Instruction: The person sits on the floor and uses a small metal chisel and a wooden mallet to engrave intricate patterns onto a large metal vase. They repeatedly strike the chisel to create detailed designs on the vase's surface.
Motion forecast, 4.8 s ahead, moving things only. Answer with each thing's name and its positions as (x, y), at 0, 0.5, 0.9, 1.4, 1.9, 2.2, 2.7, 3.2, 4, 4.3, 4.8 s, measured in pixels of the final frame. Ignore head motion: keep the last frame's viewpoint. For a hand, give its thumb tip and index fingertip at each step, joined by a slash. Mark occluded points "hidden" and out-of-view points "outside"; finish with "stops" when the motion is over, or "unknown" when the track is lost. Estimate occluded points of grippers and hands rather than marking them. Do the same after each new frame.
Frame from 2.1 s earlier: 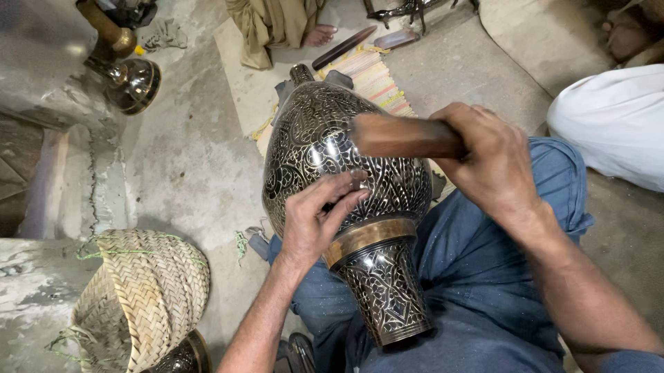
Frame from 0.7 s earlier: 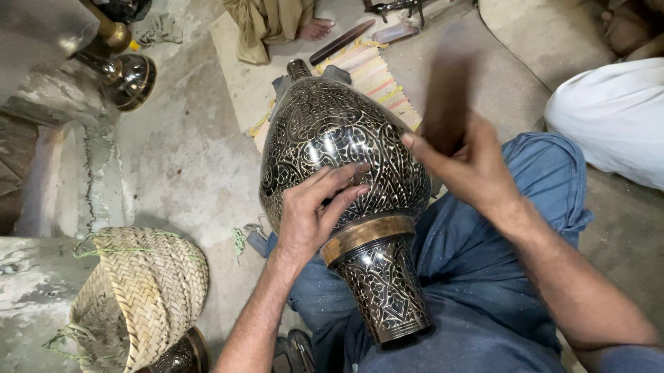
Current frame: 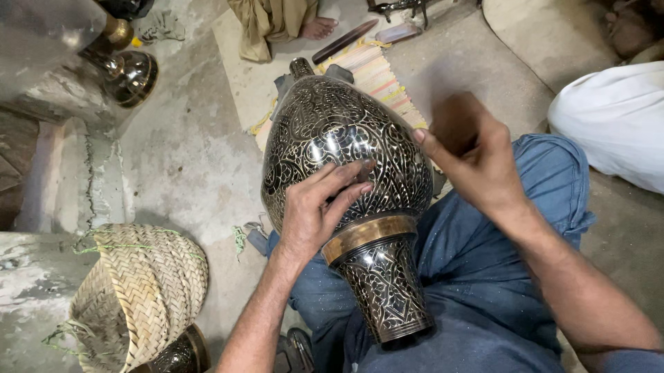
wooden mallet stick: (454, 119) (446, 107) (420, 141) (432, 99) (449, 82) (410, 119) (411, 131) (407, 130) (409, 118) (419, 133) (399, 116)
small metal chisel: (363, 172) (367, 169) (351, 163) (356, 162) (358, 161) (359, 159) (357, 166) (356, 155) (340, 163) (346, 179) (341, 179)
left hand: (364, 191)/(362, 164) (363, 189)/(362, 163) (359, 181)/(351, 158) (359, 180)/(353, 157) (361, 181)/(355, 154) (361, 181)/(354, 153) (362, 182)/(356, 159) (358, 178)/(355, 152) (346, 181)/(343, 161) (354, 196)/(345, 176) (352, 195)/(342, 176)
right hand: (427, 143)/(438, 123) (423, 147)/(436, 123) (429, 152)/(423, 127) (418, 117)/(431, 94) (415, 129)/(429, 123) (420, 141)/(424, 120) (422, 141)/(422, 117) (421, 143)/(417, 118) (418, 126)/(431, 114) (434, 148)/(423, 120) (395, 143)/(399, 111)

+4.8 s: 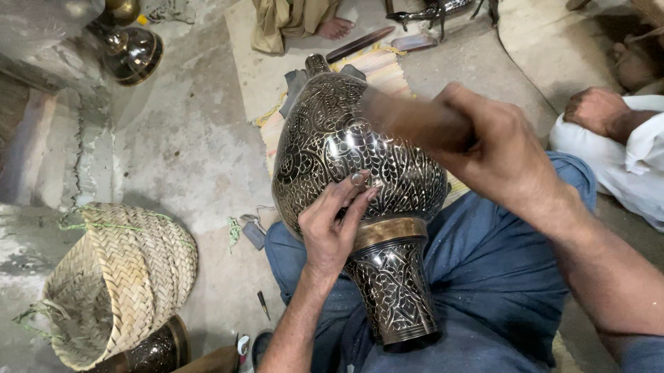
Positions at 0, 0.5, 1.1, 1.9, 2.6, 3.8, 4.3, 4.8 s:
wooden mallet stick: (431, 122) (421, 143) (455, 97) (425, 149) (420, 144) (455, 103) (482, 87) (431, 119)
small metal chisel: (358, 181) (358, 182) (363, 179) (358, 175) (354, 172) stops
left hand: (367, 198)/(359, 178) (365, 197)/(357, 178) (368, 192)/(362, 176) (366, 195)/(367, 178) (360, 190)/(352, 174) (358, 186)/(354, 162) stops
right hand: (422, 148)/(431, 117) (431, 164)/(434, 129) (416, 131)/(427, 108) (439, 153)/(439, 128) (434, 164)/(441, 137) (427, 137)/(442, 102) (429, 139)/(434, 141) (425, 146)/(436, 127)

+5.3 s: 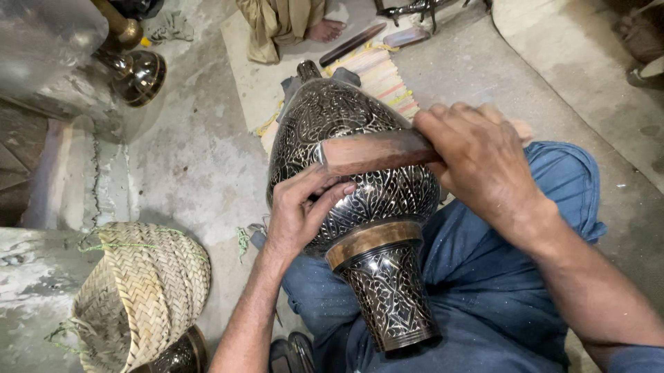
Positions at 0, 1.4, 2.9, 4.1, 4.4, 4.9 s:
wooden mallet stick: (410, 147) (407, 135) (403, 127) (408, 135) (411, 116) (443, 79)
small metal chisel: (341, 179) (333, 163) (342, 162) (344, 163) (346, 158) (340, 153)
left hand: (349, 190)/(345, 170) (342, 179)/(339, 158) (346, 182)/(341, 154) (350, 180)/(346, 154) (348, 179)/(344, 151) (346, 173)/(341, 148)
right hand: (431, 155)/(427, 129) (420, 160)/(421, 118) (420, 147)/(425, 119) (421, 145)/(423, 116) (412, 144)/(423, 122) (412, 113)/(426, 99)

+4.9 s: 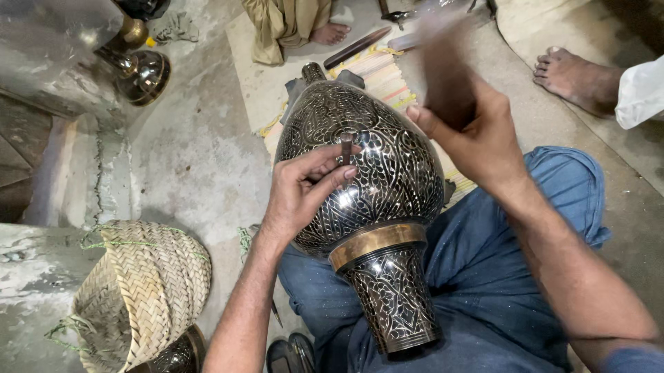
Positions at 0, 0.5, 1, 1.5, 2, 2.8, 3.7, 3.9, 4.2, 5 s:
wooden mallet stick: (448, 81) (421, 124) (430, 78) (401, 118) (412, 123) (403, 126) (400, 118) (431, 57) (391, 103) (407, 121)
left hand: (351, 174)/(346, 149) (349, 174)/(345, 148) (351, 172)/(347, 146) (348, 167)/(349, 141) (351, 170)/(353, 144) (350, 170)/(344, 142) (350, 164)/(347, 141) (349, 164)/(352, 141) stops
right hand: (417, 115)/(431, 101) (428, 126)/(433, 111) (415, 119)/(422, 88) (418, 140)/(423, 120) (414, 127)/(420, 107) (420, 143)/(427, 120) (411, 132)/(417, 115) (409, 104)/(419, 96) (413, 128)/(415, 112) (421, 132)/(425, 110)

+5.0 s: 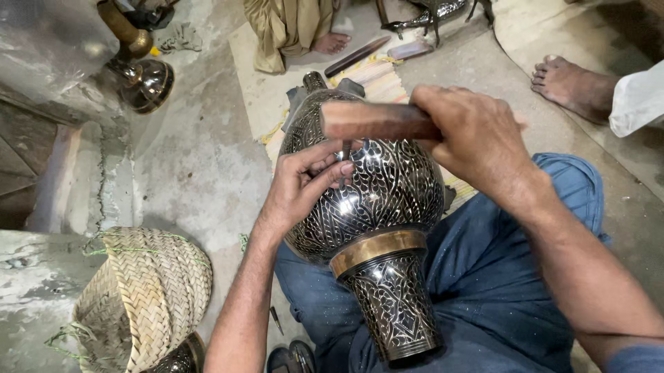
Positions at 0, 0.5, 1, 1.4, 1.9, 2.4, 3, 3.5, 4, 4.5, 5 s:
wooden mallet stick: (407, 121) (408, 95) (400, 122) (406, 126) (407, 109) (399, 114) (396, 100) (400, 83) (399, 116) (404, 102) (416, 96)
small metal chisel: (345, 153) (345, 149) (345, 151) (335, 142) (340, 146) (339, 147) (340, 143) (341, 142) (340, 145) (340, 142) (337, 137)
left hand: (349, 165)/(352, 137) (349, 166)/(353, 140) (347, 162)/(346, 136) (340, 157)/(344, 136) (343, 157)/(344, 134) (344, 159)/(347, 136) (344, 157)/(348, 134) (344, 157)/(350, 134) (344, 155)/(347, 129) stops
right hand: (421, 132)/(424, 110) (409, 137)/(414, 114) (422, 136)/(421, 112) (422, 145)/(423, 118) (414, 117)/(424, 106) (408, 129)/(415, 103) (406, 120)/(416, 101) (398, 127)/(399, 99) (412, 125)/(416, 109) (411, 128)/(430, 107) (417, 96)/(421, 90)

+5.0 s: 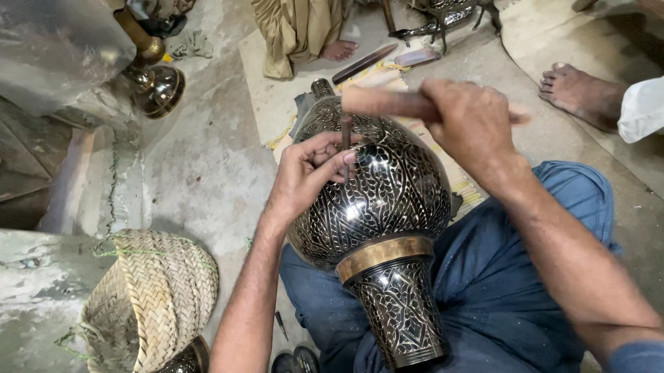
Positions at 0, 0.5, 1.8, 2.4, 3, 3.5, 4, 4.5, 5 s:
wooden mallet stick: (423, 106) (424, 57) (411, 74) (404, 94) (410, 101) (404, 101) (414, 93) (418, 138) (434, 131)
small metal chisel: (345, 143) (346, 144) (346, 141) (347, 139) (348, 141) (349, 140) (350, 141) (326, 146) (366, 169)
left hand: (350, 156)/(357, 138) (350, 157)/(356, 138) (351, 153)/(360, 132) (350, 153)/(357, 130) (351, 153)/(359, 128) (353, 154)/(362, 130) (351, 156)/(358, 130) (336, 160)/(335, 136) (374, 186)/(372, 164)
right hand: (424, 106)/(428, 100) (416, 110)/(422, 86) (409, 124)/(409, 82) (406, 128)/(413, 110) (414, 108)/(420, 97) (415, 119)/(424, 102) (402, 126)/(414, 86) (429, 160)/(441, 135) (437, 143)/(434, 112)

